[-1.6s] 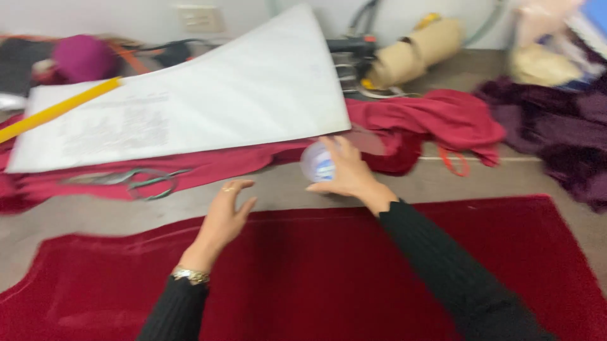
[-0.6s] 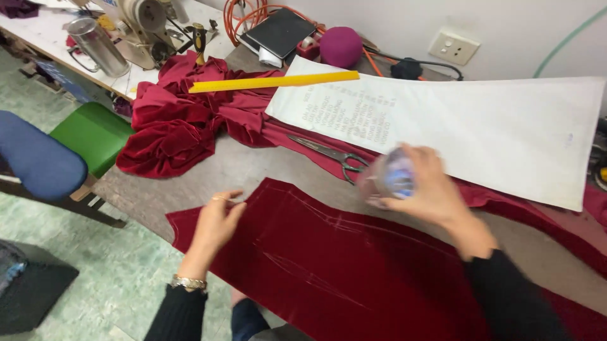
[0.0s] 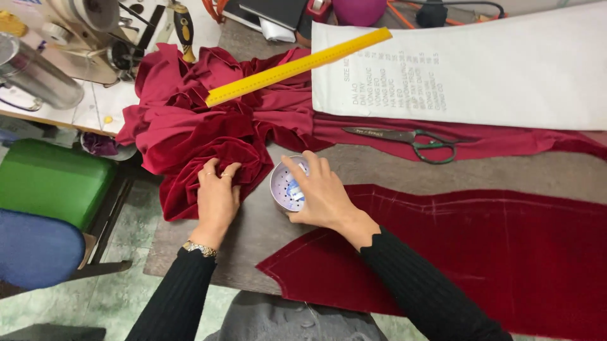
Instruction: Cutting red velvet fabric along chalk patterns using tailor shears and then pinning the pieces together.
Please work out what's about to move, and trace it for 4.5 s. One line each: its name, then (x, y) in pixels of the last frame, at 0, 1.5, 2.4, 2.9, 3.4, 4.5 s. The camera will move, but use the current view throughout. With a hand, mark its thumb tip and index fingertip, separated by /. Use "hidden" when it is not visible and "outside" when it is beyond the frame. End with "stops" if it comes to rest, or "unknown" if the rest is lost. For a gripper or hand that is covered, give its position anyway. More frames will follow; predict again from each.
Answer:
white tailor's chalk: hidden hidden (288, 189) (290, 172) (284, 183) (284, 180)
left hand: (236, 190)/(237, 167) (288, 177)/(288, 171) (281, 194)/(281, 189) (282, 177)/(284, 173) (277, 187)/(285, 179) (282, 186)/(286, 174)
right hand: (295, 217)/(284, 157) (297, 192)/(305, 187) (316, 176)/(313, 165) (318, 169)/(317, 160) (316, 169)/(315, 165) (311, 173)/(313, 170)

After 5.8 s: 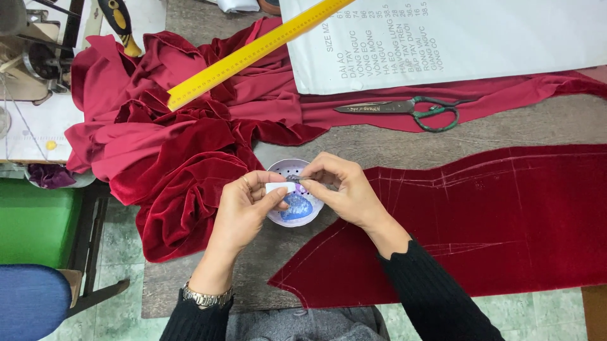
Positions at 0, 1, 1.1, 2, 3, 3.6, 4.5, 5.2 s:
razor blade: (296, 179) (295, 183) (295, 184) (294, 183) (293, 192) (295, 182) stops
right hand: (303, 184)/(299, 176) (303, 188)/(299, 182) (303, 188)/(300, 183) (303, 189)/(299, 183) stops

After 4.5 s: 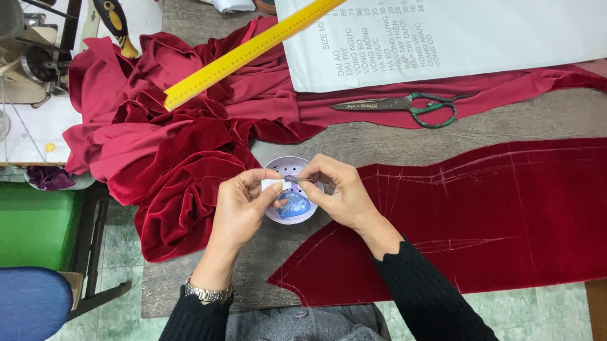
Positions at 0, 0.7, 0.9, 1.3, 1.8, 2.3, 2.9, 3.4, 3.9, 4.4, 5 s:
razor blade: (292, 179) (289, 183) (289, 190) (293, 178) (293, 177) (293, 175) (292, 178) (293, 179) (290, 185) (290, 184) (306, 171)
right hand: (301, 186)/(298, 183) (298, 188)/(296, 185) (296, 190)/(295, 187) (301, 187)/(296, 175) (298, 183)/(296, 175) (297, 181)/(296, 173) (298, 183)/(296, 177) (298, 183)/(296, 178) (299, 189)/(297, 186) (299, 188)/(296, 182) (310, 176)/(308, 169)

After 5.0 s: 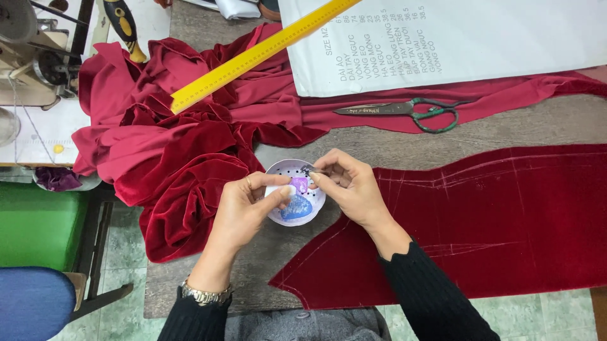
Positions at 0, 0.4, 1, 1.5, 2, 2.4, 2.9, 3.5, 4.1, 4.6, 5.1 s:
razor blade: (308, 171) (304, 173) (292, 192) (297, 197) (296, 196) (298, 195) (299, 202) (299, 200) (300, 202) (300, 201) (300, 206)
left hand: (287, 192)/(288, 179) (288, 191)/(290, 179) (284, 189)/(286, 181) (287, 188)/(293, 182) (288, 187)/(295, 182) (288, 189)/(294, 184) stops
right hand: (312, 177)/(310, 170) (310, 179)/(307, 170) (300, 197)/(294, 193) (299, 196)/(298, 208) (303, 194)/(301, 205) (306, 195)/(305, 204) (302, 201)/(304, 210) stops

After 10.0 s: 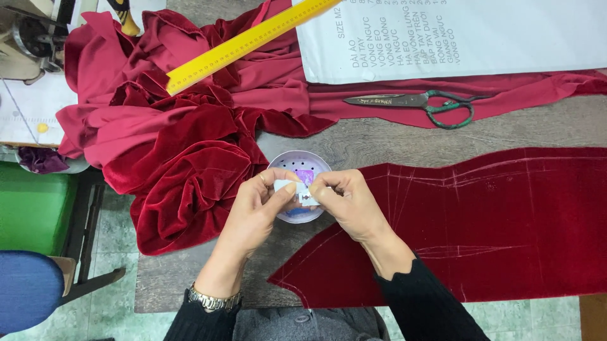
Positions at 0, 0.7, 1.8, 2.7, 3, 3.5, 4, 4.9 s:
white tailor's chalk: (286, 186) (287, 188) (288, 191) (287, 189) (288, 190) (274, 182) (277, 160) (413, 155)
razor blade: (307, 197) (308, 200) (309, 193) (308, 200) (309, 192) (303, 183) (308, 167) (301, 185)
left hand: (298, 186)/(304, 179) (298, 188)/(304, 181) (301, 191)/(307, 184) (297, 189)/(303, 183) (301, 190)/(308, 183) (284, 184)/(290, 174) (281, 166)/(273, 143) (213, 70)/(211, 51)
right hand: (310, 193)/(309, 204) (312, 196)/(312, 207) (309, 191)/(305, 200) (310, 196)/(309, 207) (308, 191)/(307, 202) (310, 176)/(307, 188) (314, 176)/(312, 157) (414, 156)/(407, 163)

